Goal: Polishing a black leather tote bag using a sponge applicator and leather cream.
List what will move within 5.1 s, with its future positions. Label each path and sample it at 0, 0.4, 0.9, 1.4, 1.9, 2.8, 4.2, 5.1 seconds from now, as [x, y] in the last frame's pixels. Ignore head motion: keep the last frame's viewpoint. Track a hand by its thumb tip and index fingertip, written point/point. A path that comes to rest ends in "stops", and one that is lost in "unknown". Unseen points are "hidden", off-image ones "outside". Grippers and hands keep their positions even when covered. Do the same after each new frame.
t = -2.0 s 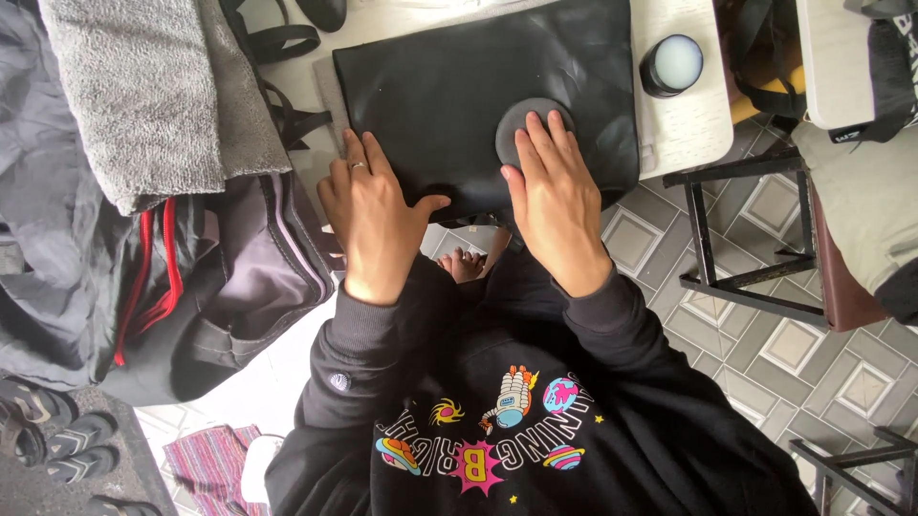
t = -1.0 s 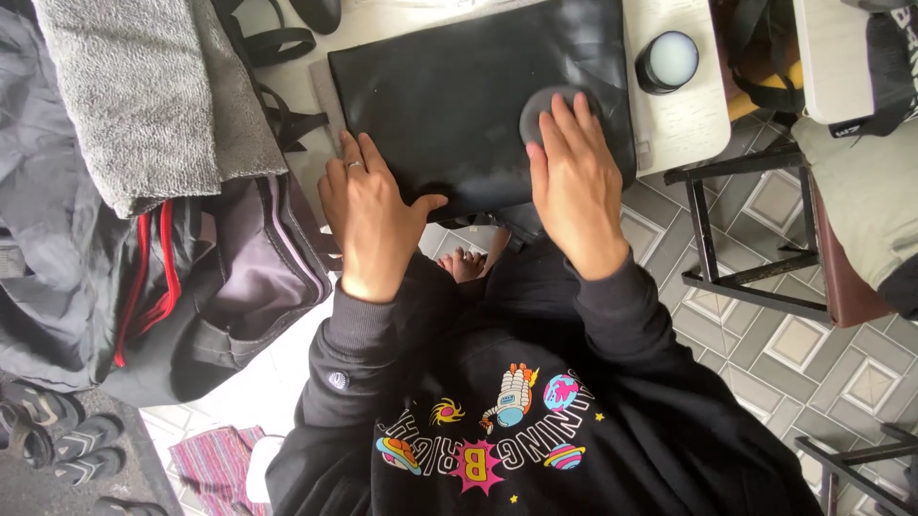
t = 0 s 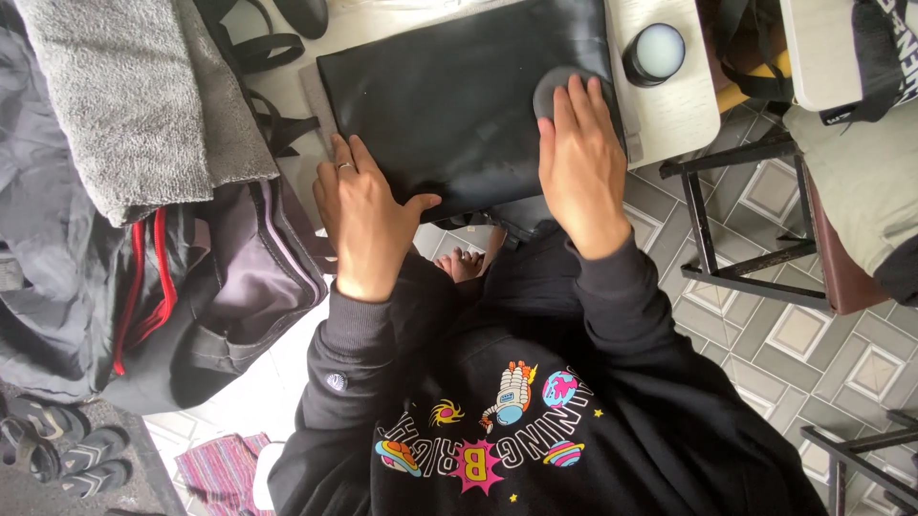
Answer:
round dark gray sponge applicator: [571, 103] [560, 11] [577, 112] [554, 17] [546, 92] [507, 55] [478, 158] [418, 62]
right hand: [546, 122]/[561, 92] [534, 32]/outside [556, 143]/[567, 107] [534, 47]/[541, 4] [530, 126]/[532, 90] [493, 88]/[491, 57] [468, 188]/[464, 158] [409, 88]/[400, 58]

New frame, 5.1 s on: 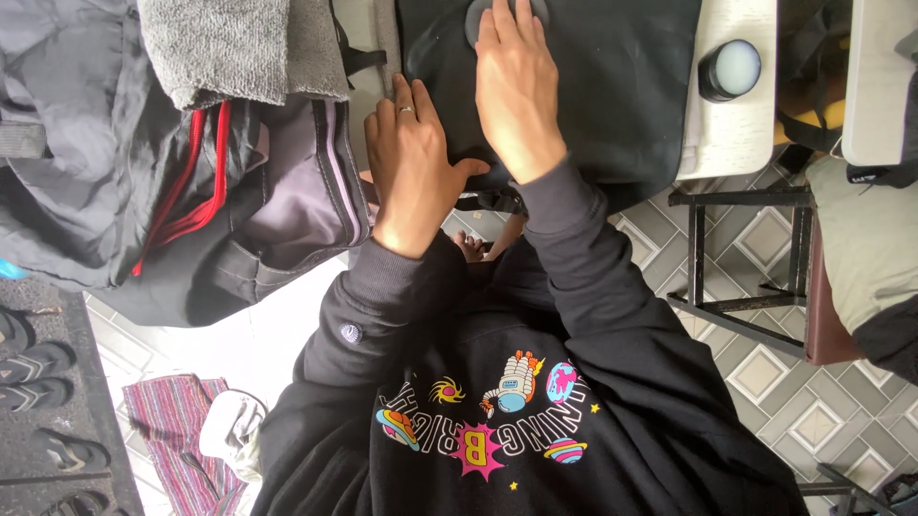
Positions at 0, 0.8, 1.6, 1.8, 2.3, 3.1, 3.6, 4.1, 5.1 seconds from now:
round dark gray sponge applicator: [505, 22] [522, 145] [450, 18] [458, 50] [474, 118] [433, 18] [499, 133] [606, 86] [625, 43]
left hand: [482, 166]/[410, 85] [474, 164]/[412, 85] [471, 153]/[398, 54] [463, 144]/[391, 54] [444, 137]/[387, 54] [481, 159]/[381, 55] [461, 144]/[381, 56] [487, 162]/[387, 55] [483, 167]/[410, 75]
right hand: [487, 48]/[488, 13] [506, 182]/[504, 145] [438, 63]/[432, 21] [454, 96]/[441, 58] [468, 155]/[453, 121] [435, 58]/[415, 23] [499, 174]/[484, 146] [586, 121]/[591, 82] [596, 55]/[608, 41]

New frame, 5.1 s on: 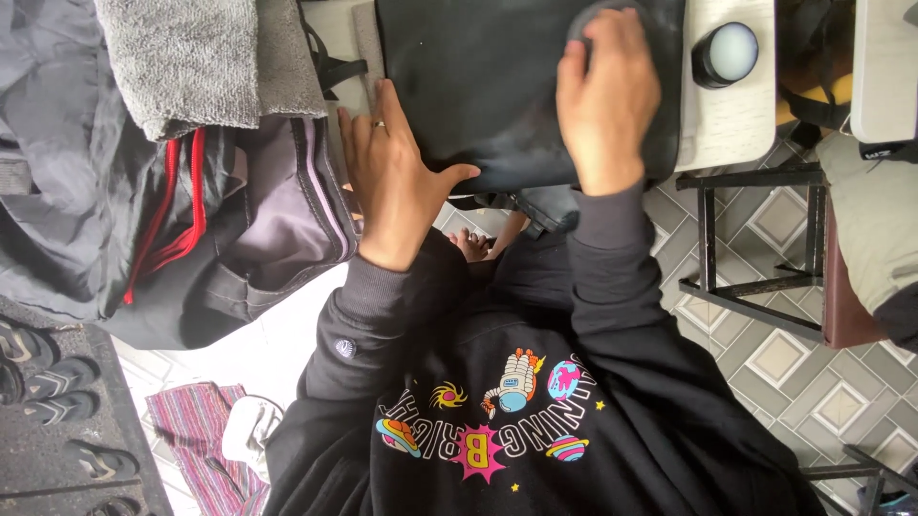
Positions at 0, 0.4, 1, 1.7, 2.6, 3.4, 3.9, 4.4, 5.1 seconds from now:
black leather tote bag: [528, 86] [528, 86] [528, 86] [528, 86] [528, 86] [528, 86] [535, 98] [544, 118] [568, 220]
round dark gray sponge applicator: [605, 37] [448, 95] [629, 67] [574, 129] [617, 164] [737, 129] [750, 142] stops
left hand: [470, 171]/[387, 83] [433, 145]/[369, 81] [471, 170]/[386, 84] [473, 172]/[391, 86] [474, 174]/[395, 89] [475, 175]/[398, 92] [477, 175]/[395, 87] [471, 167]/[417, 105] [622, 333]/[770, 282]
right hand: [576, 52]/[586, 37] [439, 137]/[440, 126] [600, 88]/[611, 69] [557, 161]/[558, 147] [606, 203]/[606, 178] [762, 134]/[787, 123] [654, 180]/[686, 157] [654, 201]/[672, 193] [659, 306]/[716, 298]

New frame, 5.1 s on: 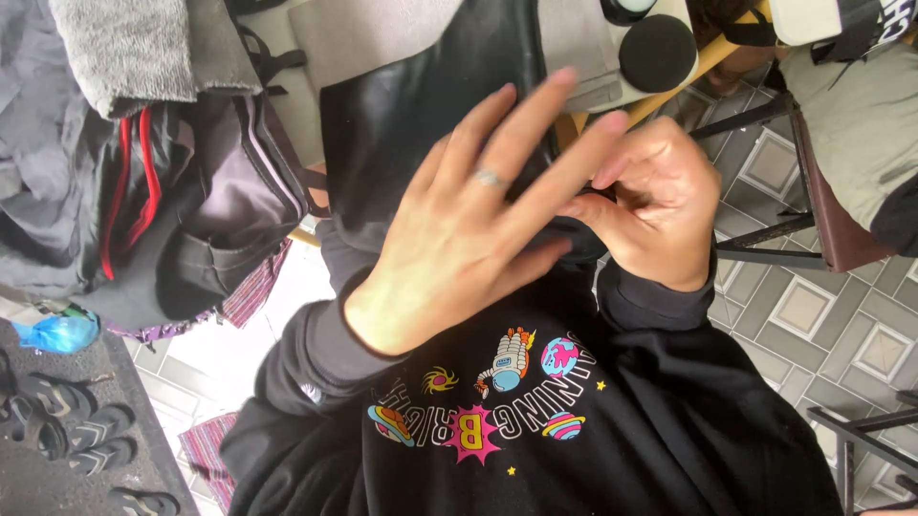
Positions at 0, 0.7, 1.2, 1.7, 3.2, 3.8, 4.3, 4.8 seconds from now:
black leather tote bag: [445, 129] [595, 170] [428, 141] [500, 244] [450, 75] [477, 126] [483, 121] [469, 71]
left hand: [542, 240]/[615, 127] [563, 217]/[537, 222] [347, 199]/[321, 195] [293, 393]/[307, 284] [339, 83]/[319, 76] [361, 158]/[307, 78] [440, 63]/outside outside
right hand: [564, 202]/[610, 178] [630, 266]/[627, 288] [554, 196]/[521, 176] [656, 243]/[655, 166] [548, 23]/[548, 7] [606, 93]/[581, 27] [581, 103]/[567, 67] [557, 16]/outside

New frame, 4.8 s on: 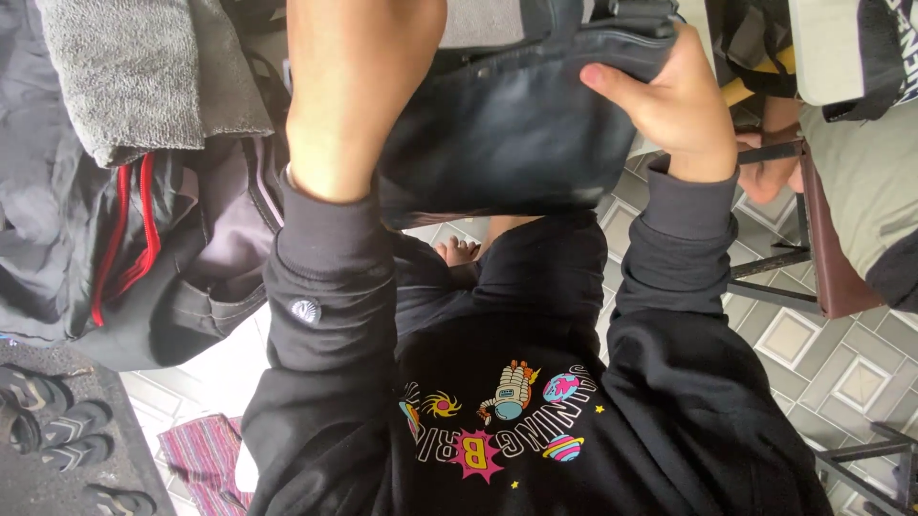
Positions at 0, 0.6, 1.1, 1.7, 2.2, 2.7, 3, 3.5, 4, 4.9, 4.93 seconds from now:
black leather tote bag: [495, 126] [492, 98] [478, 119] [462, 120] [462, 112] [471, 108] [478, 113] [481, 116] [480, 116] [474, 123] [474, 123]
left hand: [459, 59]/outside [475, 16]/outside [389, 111]/[368, 71] [342, 70]/[315, 45] [335, 67]/[330, 64] [370, 139]/[350, 103] [374, 146]/[352, 107] [377, 148]/[355, 110] [378, 146]/[356, 108] [440, 148]/[354, 108] [440, 149]/[355, 109]
right hand: [585, 76]/[592, 47] [569, 13]/outside [559, 37]/outside [553, 41]/outside [569, 53]/[558, 27] [570, 27]/outside outside [581, 0]/outside [567, 7]/outside [539, 75]/[554, 24] [546, 76]/[558, 30]

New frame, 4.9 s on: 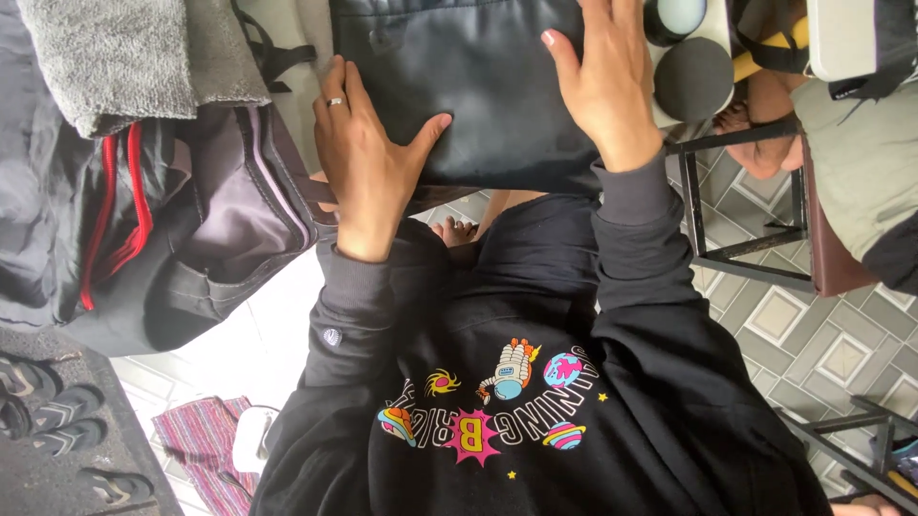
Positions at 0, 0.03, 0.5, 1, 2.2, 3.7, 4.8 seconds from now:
round dark gray sponge applicator: [693, 79] [693, 79] [696, 81] [721, 82] [521, 122] [544, 90] [458, 57]
left hand: [445, 117]/[353, 69] [445, 118]/[354, 70] [444, 119]/[355, 72] [444, 118]/[356, 72] [442, 118]/[360, 72] [442, 116]/[362, 69] [416, 85]/[342, 64]
right hand: [554, 38]/outside [562, 39]/outside [684, 93]/[749, 79] [717, 97]/[770, 68] [524, 145]/[496, 136] [546, 109]/[524, 83] [460, 74]/[435, 50]

